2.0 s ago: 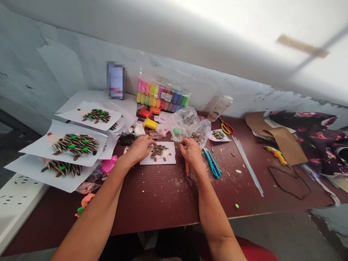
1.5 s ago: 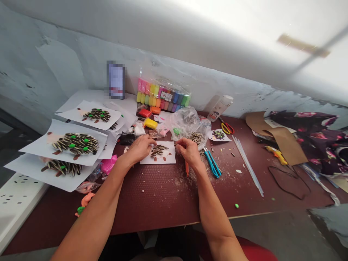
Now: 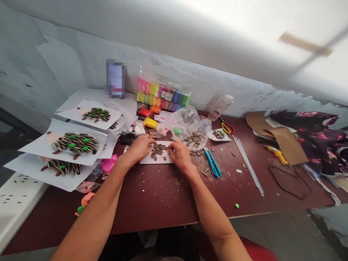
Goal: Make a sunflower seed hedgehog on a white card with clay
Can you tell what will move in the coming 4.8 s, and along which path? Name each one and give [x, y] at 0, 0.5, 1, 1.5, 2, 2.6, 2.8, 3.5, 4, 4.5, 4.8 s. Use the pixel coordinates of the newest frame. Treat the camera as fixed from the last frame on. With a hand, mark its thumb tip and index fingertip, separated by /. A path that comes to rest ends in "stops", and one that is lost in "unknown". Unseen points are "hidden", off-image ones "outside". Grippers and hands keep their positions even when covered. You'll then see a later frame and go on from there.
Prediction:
striped sunflower seed: hidden hidden hidden [176, 143] [173, 145] [172, 145] [171, 147] [167, 149] stops
right hand: [170, 149]/[168, 151] [170, 149]/[167, 149] [178, 145]/[176, 146] [179, 145]/[176, 145] [176, 145]/[173, 146] [174, 148]/[172, 149] [173, 147]/[171, 149] [171, 148]/[169, 150] [169, 149]/[168, 150] stops

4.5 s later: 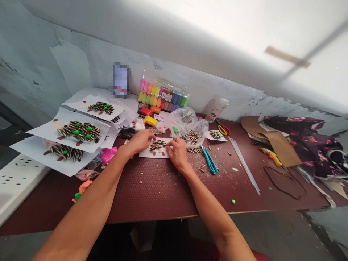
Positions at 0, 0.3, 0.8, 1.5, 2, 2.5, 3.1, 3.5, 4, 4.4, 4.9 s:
striped sunflower seed: hidden hidden hidden hidden hidden [180, 140] [176, 141] [177, 142] [170, 143] [168, 144] [167, 145]
right hand: [167, 146]/[166, 147] [167, 146]/[165, 147] [185, 140]/[182, 140] [187, 141]/[185, 140] [185, 141]/[185, 141] [181, 140]/[179, 141] [180, 142]/[178, 142] [178, 141]/[177, 142] [173, 143]/[169, 143] stops

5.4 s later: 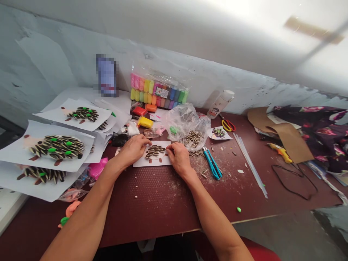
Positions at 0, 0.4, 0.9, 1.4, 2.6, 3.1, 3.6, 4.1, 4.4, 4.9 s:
striped sunflower seed: hidden hidden hidden hidden [187, 140] [180, 141] [171, 146] [169, 148] [166, 151] [165, 152]
right hand: [168, 149]/[166, 151] [168, 149]/[166, 151] [175, 146]/[172, 147] [187, 144]/[184, 143] [188, 141]/[185, 141] [180, 144]/[180, 141] [173, 149]/[170, 147] [171, 149]/[166, 149] [171, 151]/[166, 152] [170, 152]/[167, 154]

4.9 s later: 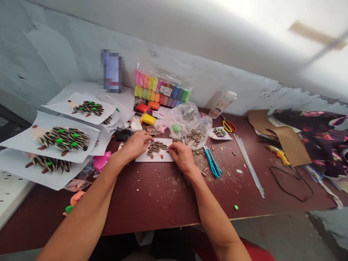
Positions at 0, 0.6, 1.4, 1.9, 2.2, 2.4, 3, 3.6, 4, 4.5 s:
striped sunflower seed: hidden hidden hidden hidden [188, 138] [180, 144] [178, 144] [168, 147] [164, 149] [163, 149]
right hand: [171, 149]/[168, 151] [169, 148]/[167, 152] [185, 145]/[182, 146] [186, 143]/[184, 145] [188, 141]/[185, 141] [182, 145]/[180, 147] [179, 146]/[178, 146] [171, 147]/[170, 149] [168, 150]/[165, 151] [166, 149]/[163, 150]

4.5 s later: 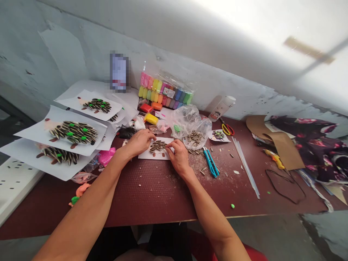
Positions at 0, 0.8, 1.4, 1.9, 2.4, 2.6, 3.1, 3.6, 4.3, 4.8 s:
striped sunflower seed: hidden hidden hidden hidden hidden hidden [178, 141] [170, 148] [178, 145] [179, 144]
right hand: [167, 147]/[165, 148] [167, 148]/[165, 151] [178, 144]/[175, 145] [189, 143]/[187, 139] [189, 143]/[186, 143] [191, 143]/[189, 143] [180, 143]/[177, 143] [173, 148]/[171, 149] [182, 148]/[178, 146] [181, 147]/[178, 146]

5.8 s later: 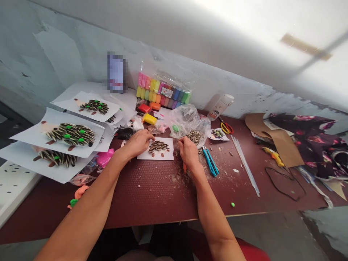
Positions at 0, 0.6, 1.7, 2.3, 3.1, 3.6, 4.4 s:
striped sunflower seed: [179, 141] [167, 149] [166, 148] hidden hidden hidden hidden
striped sunflower seed: hidden hidden hidden [180, 146] [175, 151] [165, 148] [164, 148]
right hand: [179, 143]/[177, 143] [170, 148]/[168, 150] [168, 148]/[167, 151] [182, 148]/[180, 149] [178, 150]/[177, 149] [167, 149]/[165, 151] [165, 150]/[165, 152]

